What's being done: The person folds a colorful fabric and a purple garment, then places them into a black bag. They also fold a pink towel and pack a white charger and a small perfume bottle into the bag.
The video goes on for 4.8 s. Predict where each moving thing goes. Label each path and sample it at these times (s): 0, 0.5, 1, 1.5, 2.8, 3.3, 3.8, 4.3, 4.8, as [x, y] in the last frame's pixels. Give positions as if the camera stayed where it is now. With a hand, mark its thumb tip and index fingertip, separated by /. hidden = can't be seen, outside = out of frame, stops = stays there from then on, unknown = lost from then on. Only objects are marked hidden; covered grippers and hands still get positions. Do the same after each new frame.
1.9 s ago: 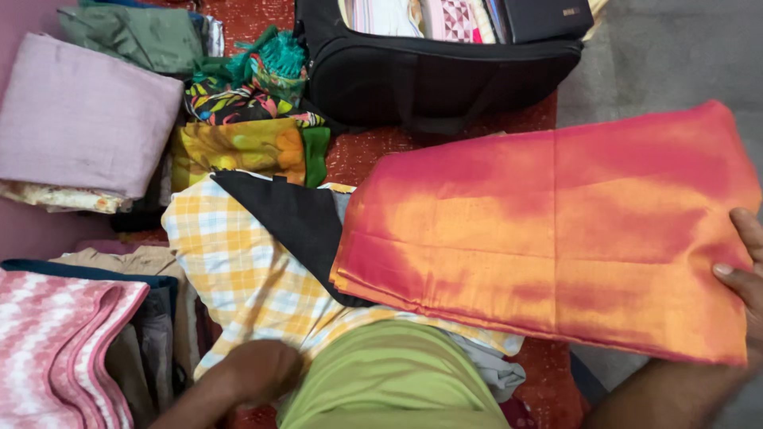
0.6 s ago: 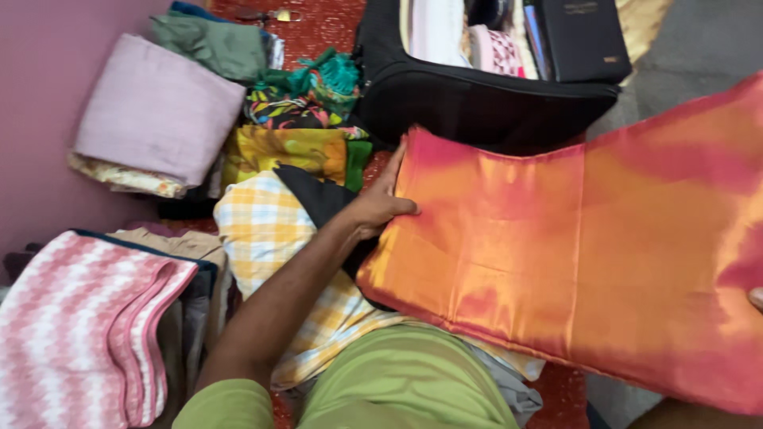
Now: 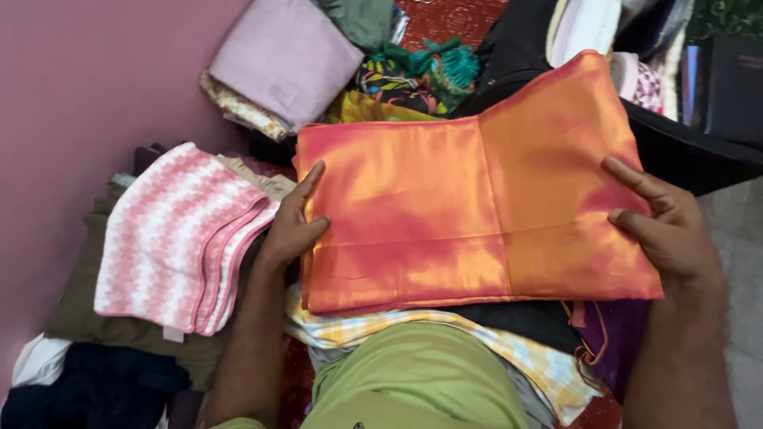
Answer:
shiny orange-pink fabric: [483, 203] [448, 202] [378, 198] [372, 205] [381, 205] [375, 214] [385, 212] [382, 211] [397, 205]
left hand: [324, 221]/[322, 162] [330, 191]/[318, 140] [322, 167]/[322, 153] [320, 160]/[324, 163] [326, 119]/[320, 119] [333, 143]/[313, 115] [336, 161]/[334, 130] [336, 163]/[326, 126] [349, 204]/[335, 146]
right hand: [616, 221]/[615, 167] [550, 213]/[536, 154] [343, 248]/[323, 202] [341, 264]/[326, 221] [333, 301]/[312, 261] [433, 158]/[426, 156] [447, 160]/[439, 138] [437, 181]/[434, 155] [456, 185]/[451, 165]

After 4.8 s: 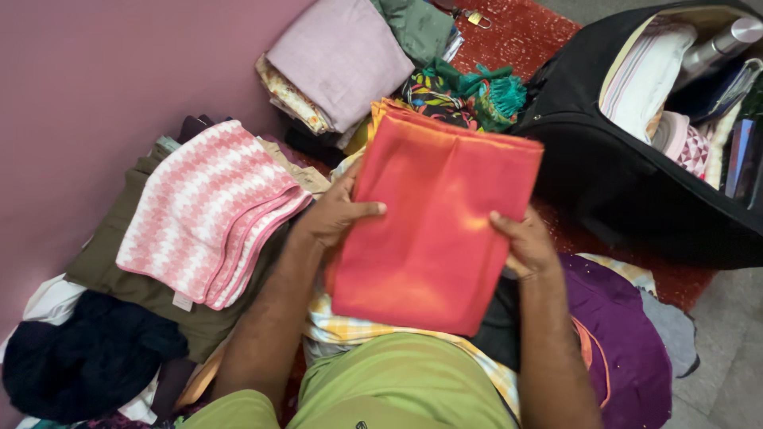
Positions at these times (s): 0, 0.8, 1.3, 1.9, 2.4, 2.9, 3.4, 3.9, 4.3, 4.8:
shiny orange-pink fabric: [429, 220] [413, 202] [410, 212] [401, 200] [456, 208] [527, 263] [592, 271] [406, 211] [421, 243] [419, 247]
left hand: [384, 210]/[381, 150] [349, 194]/[377, 178] [334, 197]/[354, 177] [343, 187]/[369, 177] [412, 223]/[433, 193] [497, 310]/[515, 284] [551, 297]/[578, 237] [327, 164]/[343, 144] [331, 251]/[306, 205] [404, 294]/[418, 247]
right hand: [491, 214]/[489, 192] [388, 233]/[370, 189] [395, 256]/[371, 223] [425, 277]/[431, 231] [455, 262]/[504, 244] [519, 273]/[540, 248] [515, 300]/[547, 270] [512, 265]/[495, 250] [511, 237]/[508, 211] [510, 251]/[507, 236]

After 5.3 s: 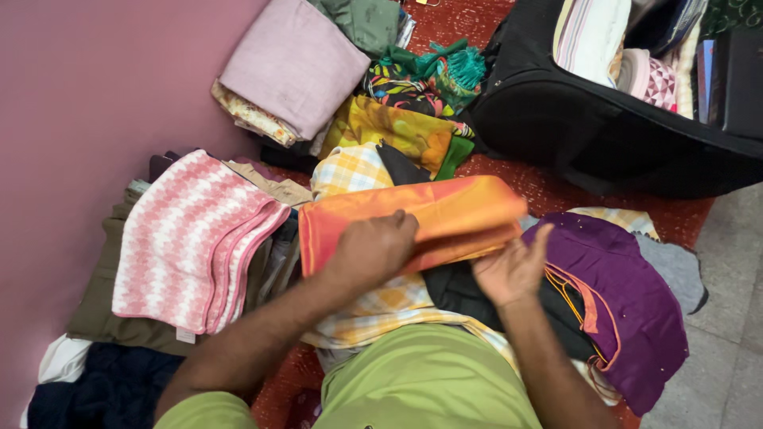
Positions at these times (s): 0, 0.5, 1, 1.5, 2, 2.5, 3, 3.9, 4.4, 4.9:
shiny orange-pink fabric: [415, 223] [369, 204] [389, 198] [377, 221] [395, 217] [413, 222] [413, 222] [413, 222] [413, 222] [394, 229]
purple blouse with orange trim: [620, 292] [620, 292] [620, 292] [620, 292] [620, 292] [632, 293] [624, 293] [690, 301] [604, 211] [601, 221]
left hand: [410, 249]/[399, 229] [352, 165]/[370, 170] [314, 224]/[334, 210] [332, 234]/[292, 206] [471, 215]/[459, 187] [523, 233]/[511, 204] [576, 208]/[560, 203] [737, 272]/[726, 264] [522, 136]/[512, 118] [466, 187]/[447, 172]
right hand: [553, 225]/[500, 206] [432, 225]/[422, 197] [440, 146]/[431, 117] [439, 227]/[465, 187] [462, 254]/[471, 217] [674, 296]/[706, 277] [662, 318]/[671, 313] [663, 359]/[649, 295] [637, 221]/[590, 215] [642, 225]/[595, 215]

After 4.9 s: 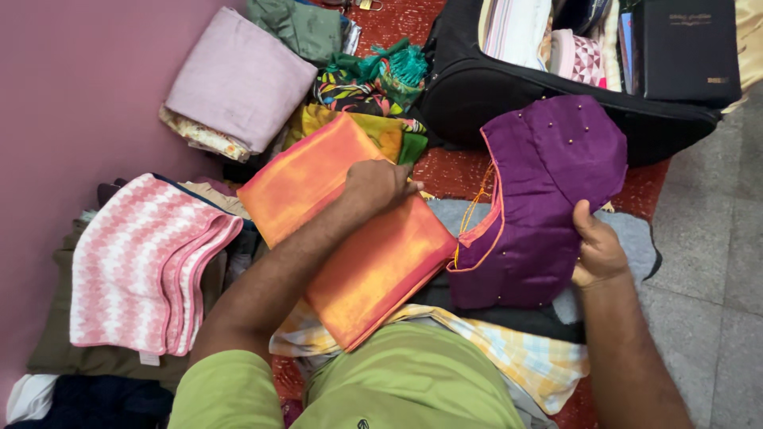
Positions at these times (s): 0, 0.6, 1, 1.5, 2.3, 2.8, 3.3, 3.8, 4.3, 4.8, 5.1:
shiny orange-pink fabric: [348, 232] [347, 231] [277, 275] [272, 272] [284, 270] [288, 269] [291, 267] [285, 264] [273, 267] [248, 269] [242, 263]
purple blouse with orange trim: [542, 203] [529, 188] [412, 162] [362, 202] [348, 215] [345, 213] [340, 218] [369, 212] [349, 214] [340, 196] [325, 215]
left hand: [420, 186]/[403, 174] [337, 216]/[325, 215] [181, 306]/[153, 289] [189, 305]/[159, 292] [210, 296]/[183, 284] [211, 295]/[183, 283] [250, 269]/[226, 254] [187, 302]/[158, 292] [159, 316]/[140, 308] [107, 330]/[73, 322] [101, 323]/[78, 316]
right hand: [584, 202]/[543, 198] [571, 183]/[531, 180] [463, 134]/[428, 148] [388, 191]/[379, 153] [350, 240]/[349, 181] [360, 242]/[347, 196] [345, 251]/[342, 198] [400, 180]/[403, 174] [390, 171]/[384, 170] [393, 161]/[387, 140] [372, 178]/[390, 134]

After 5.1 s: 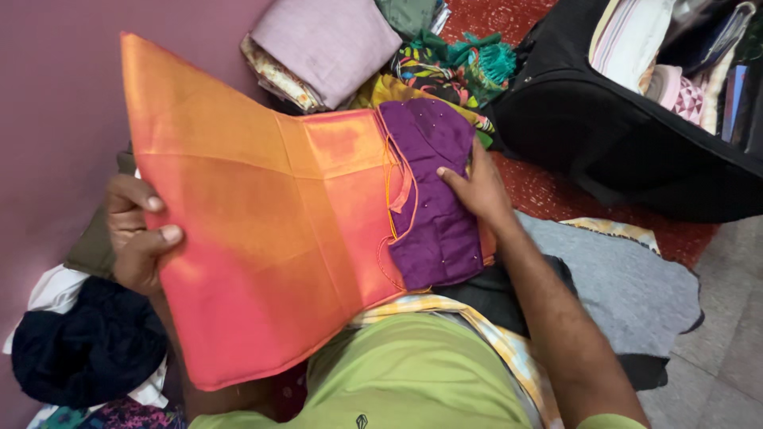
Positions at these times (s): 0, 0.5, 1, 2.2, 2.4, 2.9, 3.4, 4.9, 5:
shiny orange-pink fabric: [312, 214] [315, 216] [368, 215] [384, 205] [364, 210] [366, 200] [412, 195] [403, 201] [393, 201]
purple blouse with orange trim: [432, 193] [423, 191] [408, 172] [408, 172] [408, 172] [408, 172] hidden hidden hidden
left hand: [171, 229]/[152, 216] [202, 235]/[186, 217] [416, 198]/[410, 187] [333, 215]/[319, 191] [331, 210]/[314, 181] [340, 224]/[319, 177] [398, 245]/[378, 200] [353, 194]/[339, 165] [342, 194]/[329, 164]
right hand: [440, 171]/[471, 133] [384, 231]/[395, 182] [450, 189]/[418, 180] [421, 179]/[402, 174] [377, 184]/[354, 174] [383, 172]/[362, 153] [472, 170]/[463, 150] [475, 171]/[479, 172] [470, 172]/[474, 174]

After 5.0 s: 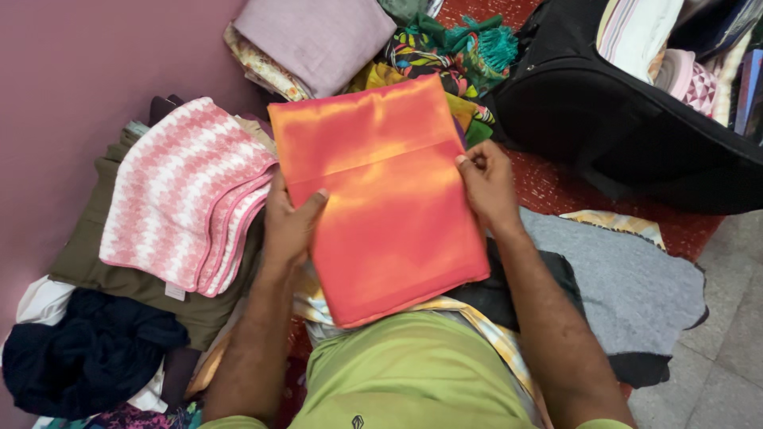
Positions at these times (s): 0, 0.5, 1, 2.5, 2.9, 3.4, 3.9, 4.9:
shiny orange-pink fabric: [379, 197] [380, 207] [394, 201] [372, 171] [376, 175] [463, 159] [653, 224] [610, 226]
purple blouse with orange trim: hidden [446, 135] [465, 95] [261, 133] [268, 128] [542, 170] outside outside
left hand: [325, 194]/[308, 162] [327, 217]/[316, 180] [333, 201]/[351, 183] [319, 148]/[309, 125] [334, 146]/[323, 124] [446, 239]/[432, 167] [666, 229]/[744, 83] [662, 120]/[672, 109]
right hand: [458, 161]/[462, 164] [442, 150]/[432, 152] [444, 156]/[444, 128] [407, 265]/[394, 232] [376, 319]/[358, 289] [399, 262]/[411, 220] [664, 259]/[695, 211] [619, 244]/[689, 188]

